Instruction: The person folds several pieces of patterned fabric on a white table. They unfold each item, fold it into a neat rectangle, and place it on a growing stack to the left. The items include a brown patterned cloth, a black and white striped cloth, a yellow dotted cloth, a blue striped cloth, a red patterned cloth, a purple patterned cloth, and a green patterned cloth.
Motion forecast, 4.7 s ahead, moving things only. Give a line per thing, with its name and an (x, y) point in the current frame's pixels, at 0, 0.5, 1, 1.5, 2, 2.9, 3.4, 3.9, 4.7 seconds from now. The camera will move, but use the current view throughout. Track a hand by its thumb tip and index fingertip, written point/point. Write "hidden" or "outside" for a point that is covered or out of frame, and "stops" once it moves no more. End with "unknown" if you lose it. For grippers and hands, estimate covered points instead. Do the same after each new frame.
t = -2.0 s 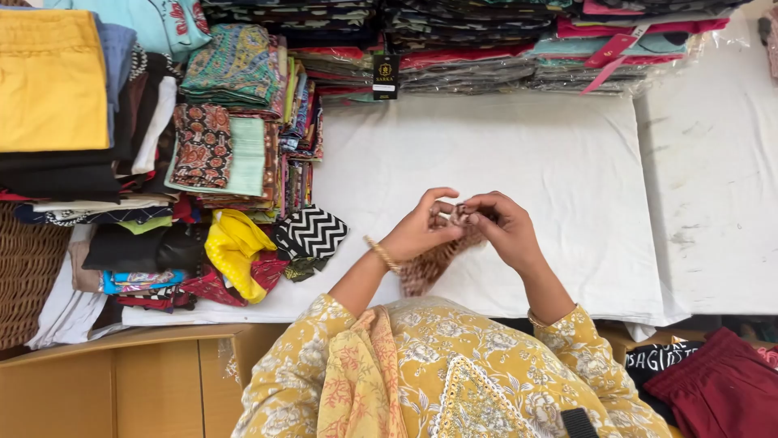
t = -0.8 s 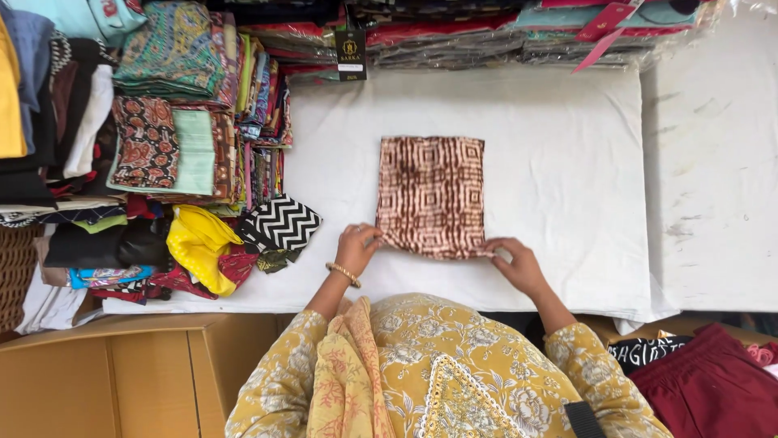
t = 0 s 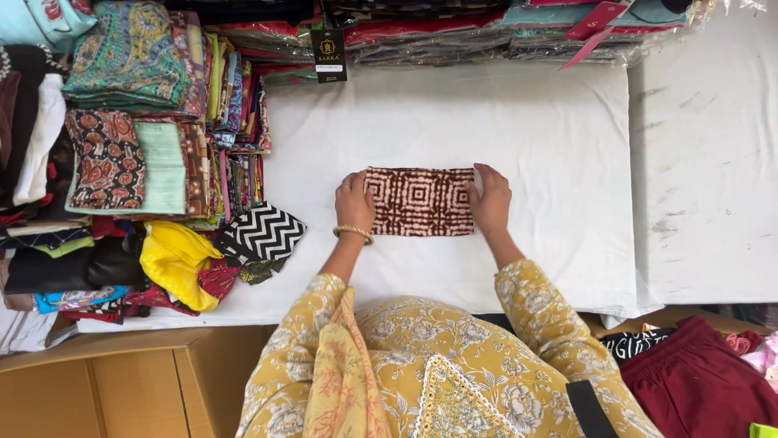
brown patterned cloth: (421, 202) (428, 201) (426, 200) (399, 193) (402, 201) (421, 218) (422, 220) (429, 219) (117, 134)
left hand: (369, 190)/(364, 172) (411, 214)/(404, 182) (386, 232)/(379, 205) (381, 228)/(377, 198) (372, 226)/(392, 209) (393, 212)/(392, 210) (392, 205)/(390, 191) (411, 216)/(412, 210) (169, 146)/(146, 140)
right hand: (467, 182)/(473, 169) (458, 192)/(471, 165) (467, 216)/(481, 210) (392, 219)/(389, 206) (427, 220)/(419, 209) (446, 214)/(448, 218) (446, 221)/(449, 229) stops

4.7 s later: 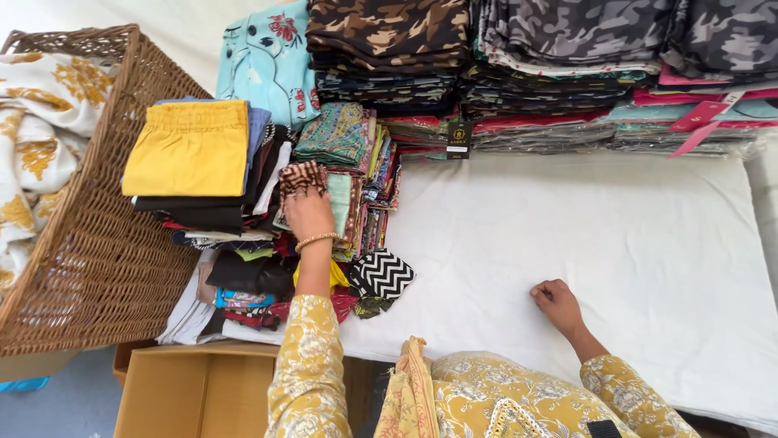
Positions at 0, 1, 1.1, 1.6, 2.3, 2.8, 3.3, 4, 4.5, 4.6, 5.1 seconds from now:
black and white striped cloth: (382, 274) (437, 262) (474, 267) (511, 280) (534, 266) (521, 250) (516, 266) (514, 247) (535, 213) (545, 192) (535, 232)
left hand: (322, 195)/(309, 190) (418, 260)/(416, 254) (437, 257)/(439, 249) (475, 262)/(487, 263) (468, 281)/(467, 265) (428, 248)/(433, 239) (399, 227)/(399, 217) (448, 281)/(450, 275) (435, 191)/(438, 187) (431, 171)/(436, 165) (426, 258)/(437, 253)
right hand: (532, 289)/(534, 294) (532, 282)/(531, 282) (525, 274)/(516, 270) (536, 265)/(524, 265) (529, 303)/(536, 282) (648, 259)/(640, 255) (671, 275)/(663, 272) (639, 268)/(663, 248) (673, 206)/(678, 198) (703, 187)/(719, 172) (666, 289)/(667, 283)

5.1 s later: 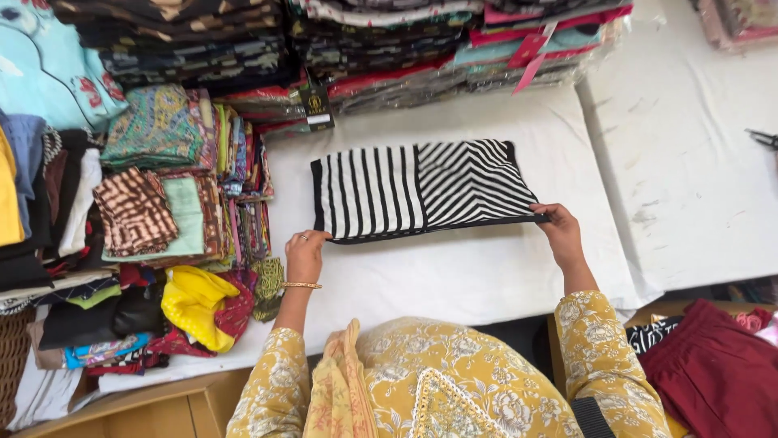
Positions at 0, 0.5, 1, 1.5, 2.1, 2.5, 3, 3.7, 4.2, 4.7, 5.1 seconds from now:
black and white striped cloth: (421, 189) (423, 234) (424, 240) (418, 217) (412, 208) (420, 210) (423, 209) (425, 209) (431, 240) (421, 216) (426, 220)
left hand: (317, 243)/(327, 235) (350, 279)/(350, 262) (354, 219)/(345, 195) (305, 191)/(307, 188) (327, 279)/(308, 261) (342, 260)/(337, 264) (334, 267)/(326, 269) (340, 267)/(327, 267) (330, 289)/(321, 276) (316, 228)/(314, 222) (408, 251)/(404, 225)
right hand: (536, 217)/(537, 212) (522, 252)/(518, 235) (476, 208)/(482, 182) (521, 150)/(518, 151) (561, 220)/(571, 208) (531, 225)/(543, 226) (538, 218)/(543, 220) (532, 222)/(545, 223) (552, 248)/(562, 243) (544, 195)/(542, 190) (452, 221)/(458, 195)

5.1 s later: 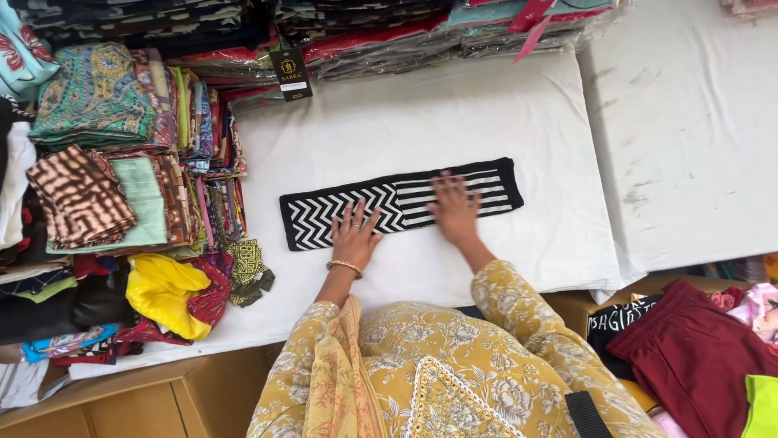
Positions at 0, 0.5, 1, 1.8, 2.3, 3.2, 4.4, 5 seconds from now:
black and white striped cloth: (400, 203) (404, 198) (351, 211) (392, 201) (379, 206) (321, 232) (342, 230) (109, 185)
left hand: (382, 235)/(378, 208) (316, 247)/(294, 225) (328, 255)/(302, 226) (329, 264)/(310, 229) (330, 253)/(321, 229) (300, 236)/(298, 207) (331, 231)/(336, 213) (76, 201)/(78, 152)
right hand: (427, 204)/(433, 177) (504, 193)/(515, 192) (341, 237)/(339, 218) (420, 188)/(429, 183) (394, 203)/(410, 192) (332, 231)/(339, 215) (408, 257)/(417, 222) (408, 259)/(417, 222)

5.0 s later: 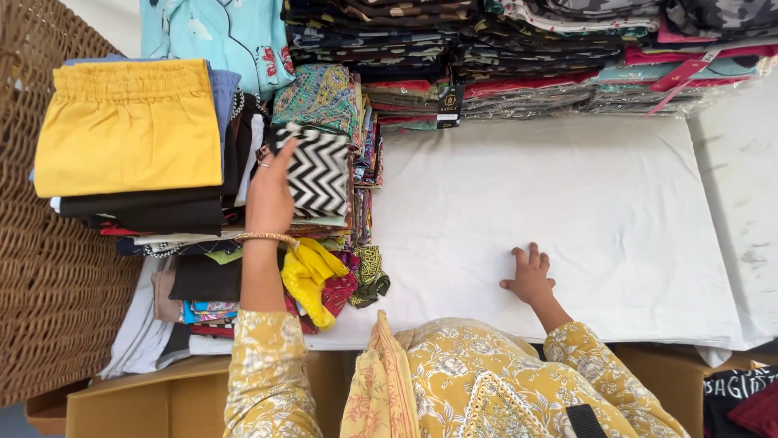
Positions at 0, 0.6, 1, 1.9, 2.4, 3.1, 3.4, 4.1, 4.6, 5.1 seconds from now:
black and white striped cloth: (312, 170) (300, 173) (301, 177) (296, 172) stops
yellow dotted cloth: (311, 276) (311, 276) (311, 276) (325, 259) (471, 284) (481, 198) (478, 201) (492, 223) (488, 198) (600, 148)
left hand: (282, 180)/(299, 142) (337, 169)/(324, 141) (337, 190)/(319, 152) (312, 248)/(305, 248) (490, 258)/(497, 250) (402, 201)/(399, 195) (437, 254)/(436, 244) (488, 258)/(484, 244) (403, 146)/(412, 137) (434, 165)/(456, 142)
right hand: (501, 285)/(513, 252) (504, 283)/(515, 250) (502, 282)/(513, 249) (503, 279)/(516, 245) (488, 280)/(484, 270) (616, 219)/(615, 210) (542, 224)/(541, 215) (569, 237)/(563, 237) (603, 170)/(593, 165) outside

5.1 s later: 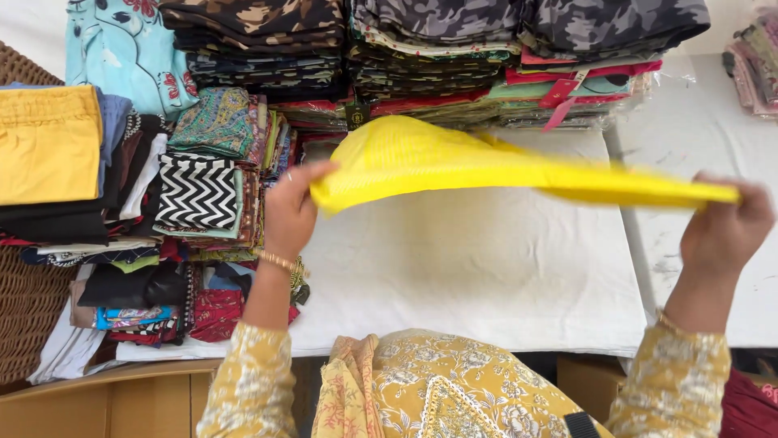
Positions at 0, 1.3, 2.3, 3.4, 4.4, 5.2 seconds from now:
yellow dotted cloth: (468, 164) (434, 272) (436, 262) (448, 163) (442, 272) (442, 264)
left hand: (317, 185)/(332, 164) (328, 327)/(329, 338) (334, 230)/(331, 217) (313, 155)/(311, 147) (329, 313)/(329, 307) (342, 249)/(344, 238)
right hand: (720, 186)/(721, 186) (562, 347)/(557, 347) (532, 210)/(532, 201) (609, 125)/(612, 122) (576, 318)/(571, 316) (547, 241)/(549, 235)

